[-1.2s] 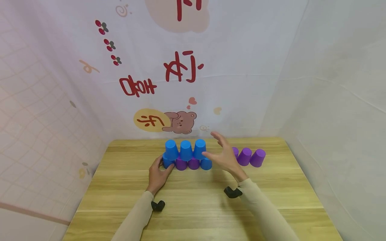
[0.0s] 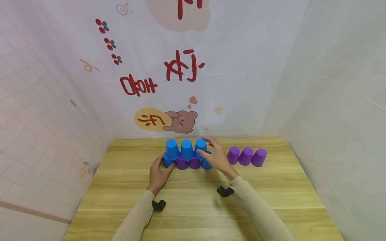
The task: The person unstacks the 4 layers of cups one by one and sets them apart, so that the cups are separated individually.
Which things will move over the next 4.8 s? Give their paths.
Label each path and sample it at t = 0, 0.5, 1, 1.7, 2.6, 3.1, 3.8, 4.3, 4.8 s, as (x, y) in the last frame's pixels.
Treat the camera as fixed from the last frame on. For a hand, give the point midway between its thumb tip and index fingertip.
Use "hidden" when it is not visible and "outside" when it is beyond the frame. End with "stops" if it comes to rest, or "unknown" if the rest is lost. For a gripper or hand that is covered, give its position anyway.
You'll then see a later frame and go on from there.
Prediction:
blue plastic cup: (201, 148) (201, 148) (201, 148) (202, 142) (214, 140) (230, 139) (252, 139) (269, 142) (278, 142)
right hand: (200, 145) (199, 145) (200, 145) (202, 138) (215, 135) (231, 135) (255, 135) (273, 136) (283, 137)

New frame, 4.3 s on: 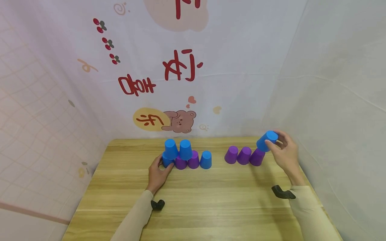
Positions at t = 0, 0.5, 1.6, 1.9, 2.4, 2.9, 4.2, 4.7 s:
blue plastic cup: (267, 141) (276, 142) (276, 151) (274, 153) (272, 156) stops
right hand: (272, 136) (281, 137) (280, 146) (278, 149) (276, 153) (275, 153) (275, 152) (277, 150)

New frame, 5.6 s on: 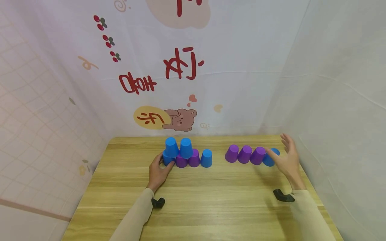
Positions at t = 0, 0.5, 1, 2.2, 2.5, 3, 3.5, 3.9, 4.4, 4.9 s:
right hand: (277, 141) (259, 139) (240, 138) (198, 139) (192, 141) (185, 143) (183, 144) (184, 144) (184, 143) (185, 139)

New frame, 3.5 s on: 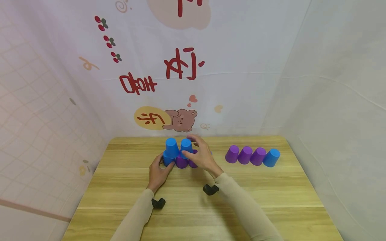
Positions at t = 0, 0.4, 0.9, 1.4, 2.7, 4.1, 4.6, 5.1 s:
blue plastic cup: (186, 148) (186, 148) (187, 147) (187, 143) (210, 142) (237, 157) (236, 162) (235, 164)
right hand: (184, 144) (184, 145) (185, 144) (185, 139) (211, 139) (239, 154) (237, 160) (237, 162)

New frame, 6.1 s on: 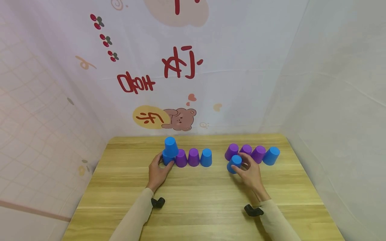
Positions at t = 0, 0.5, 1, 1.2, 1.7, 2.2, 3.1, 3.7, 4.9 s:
right hand: (236, 161) (238, 160) (241, 159) (242, 157) (238, 152) (227, 147) (196, 142) (180, 145) (168, 142)

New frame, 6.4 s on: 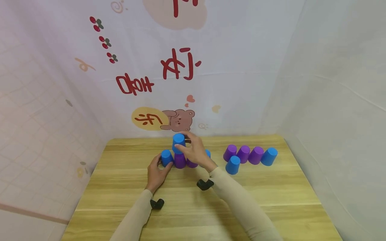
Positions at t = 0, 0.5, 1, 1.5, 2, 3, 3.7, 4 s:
blue plastic cup: (179, 143) (190, 142) (208, 142) (229, 143) (246, 145) (250, 158) (248, 164) (247, 165)
right hand: (176, 139) (188, 138) (207, 139) (230, 140) (248, 142) (252, 156) (250, 161) (249, 162)

